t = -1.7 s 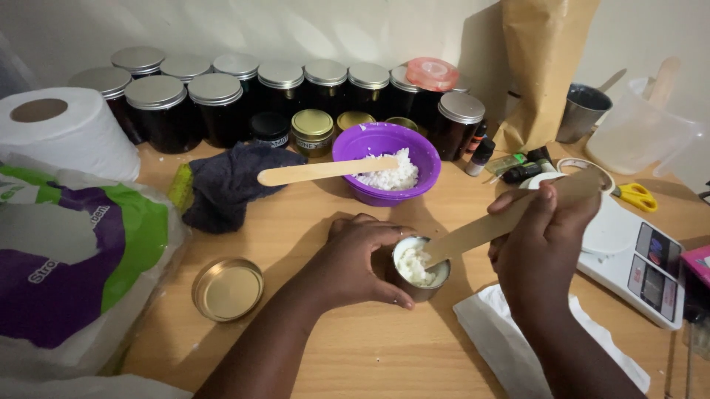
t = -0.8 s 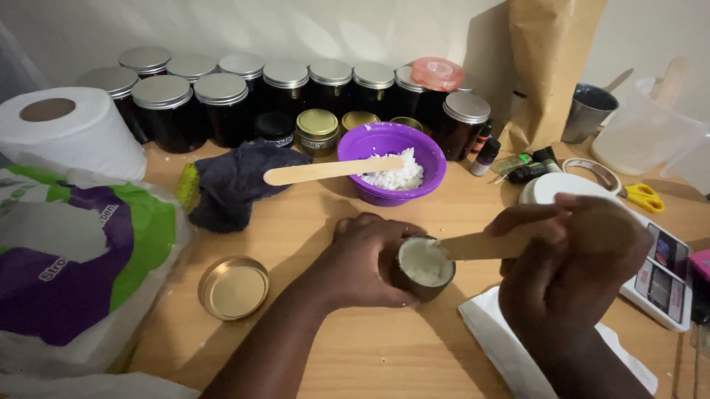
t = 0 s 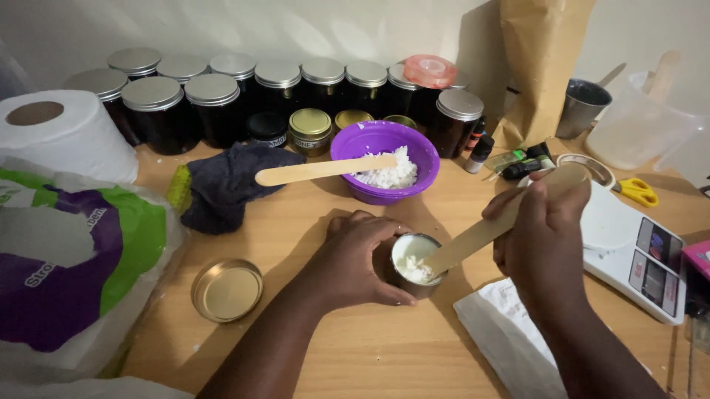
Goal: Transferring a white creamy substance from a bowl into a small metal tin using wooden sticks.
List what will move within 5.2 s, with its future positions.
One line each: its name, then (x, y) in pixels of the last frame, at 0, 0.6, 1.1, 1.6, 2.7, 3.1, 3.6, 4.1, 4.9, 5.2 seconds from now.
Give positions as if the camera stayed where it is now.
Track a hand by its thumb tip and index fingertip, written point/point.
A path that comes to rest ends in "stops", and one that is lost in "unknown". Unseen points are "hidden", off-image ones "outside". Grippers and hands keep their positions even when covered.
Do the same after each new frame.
wooden stick: (505, 221) (492, 233) (505, 219) (483, 189) (469, 199) (479, 202) (477, 192) (455, 187) (453, 183) (435, 174)
wooden stick: (326, 168) (326, 168) (326, 168) (330, 169) (338, 176) (326, 168) (342, 178) (328, 181) (332, 176) (347, 176)
left hand: (412, 309)/(413, 241) (410, 313)/(408, 236) (342, 175)/(331, 215) (310, 167)/(313, 162) (322, 173)/(328, 161) (307, 168)/(314, 155) (326, 174)/(337, 164) (322, 175)/(329, 175) (313, 188)/(304, 176) (339, 193)/(336, 170)
right hand: (537, 186)/(538, 185) (529, 209)/(530, 206) (537, 230)/(544, 198) (520, 198)/(534, 198) (483, 203)/(481, 217) (502, 205)/(500, 215) (495, 203)/(500, 194) (464, 202)/(457, 197) (466, 202)/(453, 197) (451, 202)/(440, 198)

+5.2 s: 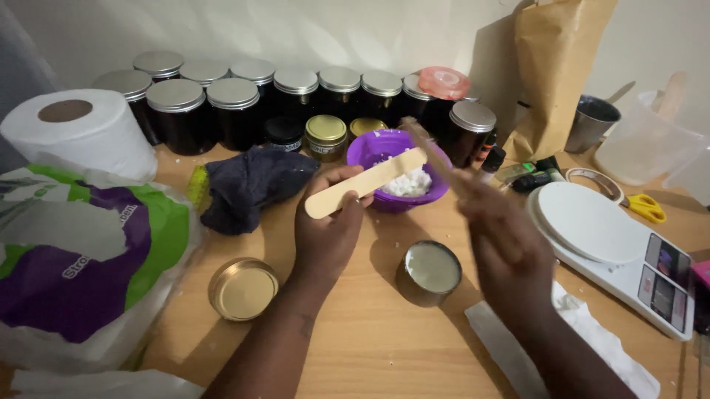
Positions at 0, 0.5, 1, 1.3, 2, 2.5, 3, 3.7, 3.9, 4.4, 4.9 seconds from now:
wooden stick: (455, 183) (473, 181) (482, 188) (494, 201) (530, 211) (555, 218) (517, 238) (516, 240) (534, 241) (521, 262) (516, 244)
wooden stick: (366, 182) (376, 186) (376, 188) (355, 176) (347, 168) stops
left hand: (357, 198)/(355, 175) (362, 199)/(370, 182) (362, 202)/(370, 194) (342, 187)/(345, 184) (349, 186)/(329, 163) (428, 248)/(422, 231) (436, 306)/(433, 250) (434, 307)/(428, 239) (434, 307)/(432, 248) (436, 305)/(425, 269) (433, 307)/(434, 255)
right hand: (470, 210)/(460, 206) (477, 199)/(472, 197) (510, 190)/(517, 203) (524, 197)/(530, 220) (645, 183)/(597, 186) (662, 176)/(631, 191) (578, 193)/(575, 207) (578, 197)/(561, 202) (607, 206)/(604, 210) (564, 236)/(576, 245) (577, 214)/(539, 231)

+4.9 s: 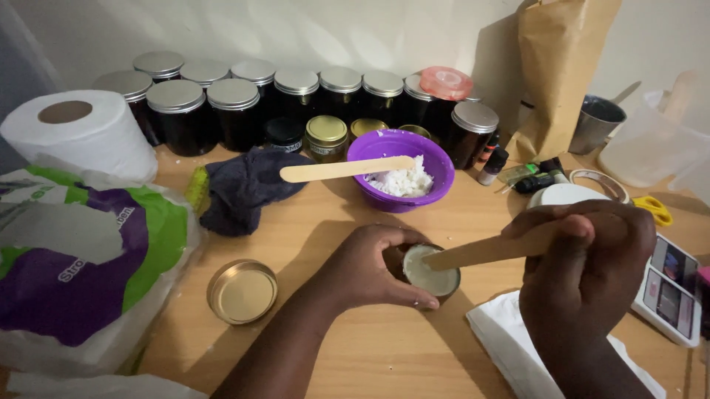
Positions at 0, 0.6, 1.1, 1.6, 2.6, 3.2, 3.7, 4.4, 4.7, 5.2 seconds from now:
wooden stick: (519, 245) (520, 234) (499, 241) (541, 236) (521, 245) (506, 243) (541, 257) (506, 274) (518, 253) (521, 230)
left hand: (435, 308)/(436, 255) (435, 309)/(436, 258) (437, 312)/(441, 262) (431, 310)/(436, 241) (432, 317)/(438, 256) (427, 320)/(439, 252) (432, 328)/(433, 231) (428, 318)/(435, 265) (428, 320)/(435, 260) (431, 324)/(440, 260)
right hand: (582, 215)/(542, 232) (601, 189)/(581, 202) (566, 197)/(551, 207) (633, 191)/(615, 200) (588, 219)/(573, 227) (575, 198)/(557, 208) (620, 244)/(616, 238) (544, 272)/(528, 270) (562, 243)/(550, 241) (589, 184)/(577, 196)

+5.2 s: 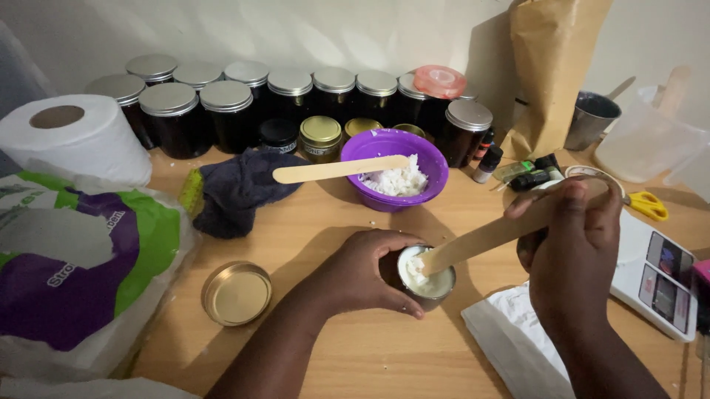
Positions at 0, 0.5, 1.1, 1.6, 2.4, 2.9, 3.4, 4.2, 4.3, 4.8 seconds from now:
wooden stick: (513, 227) (518, 234) (510, 269) (515, 236) (502, 240) (538, 259) (504, 262) (494, 239) (509, 236) (527, 273)
left hand: (424, 322)/(434, 258) (415, 316)/(435, 238) (423, 318)/(430, 262) (425, 321)/(433, 253) (409, 316)/(431, 225) (418, 333)/(423, 220) (420, 319)/(430, 265) (419, 322)/(433, 254) (418, 320)/(435, 245) (421, 323)/(428, 259)
right hand: (579, 180)/(568, 192) (603, 182)/(579, 198) (555, 252)/(552, 257) (583, 198)/(567, 212) (574, 191)/(556, 201) (607, 253)/(607, 241) (537, 248)/(534, 248) (566, 190)/(548, 205) (585, 185)/(566, 198) (582, 270)/(560, 260)

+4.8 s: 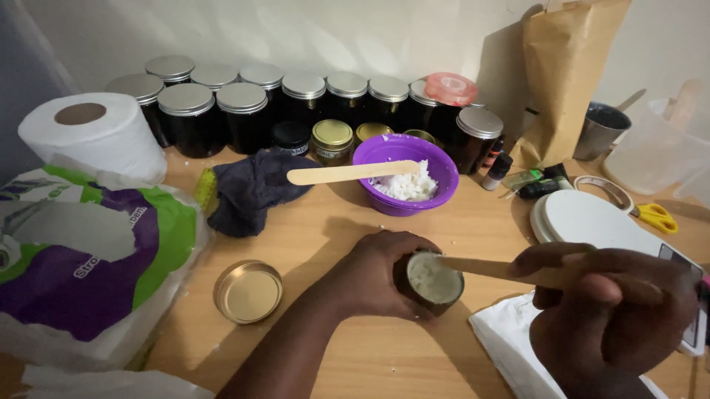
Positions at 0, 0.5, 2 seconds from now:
wooden stick: (541, 277) (529, 271) (522, 248)
right hand: (598, 274)/(573, 265) (585, 255)/(590, 267) (585, 230)/(573, 234)

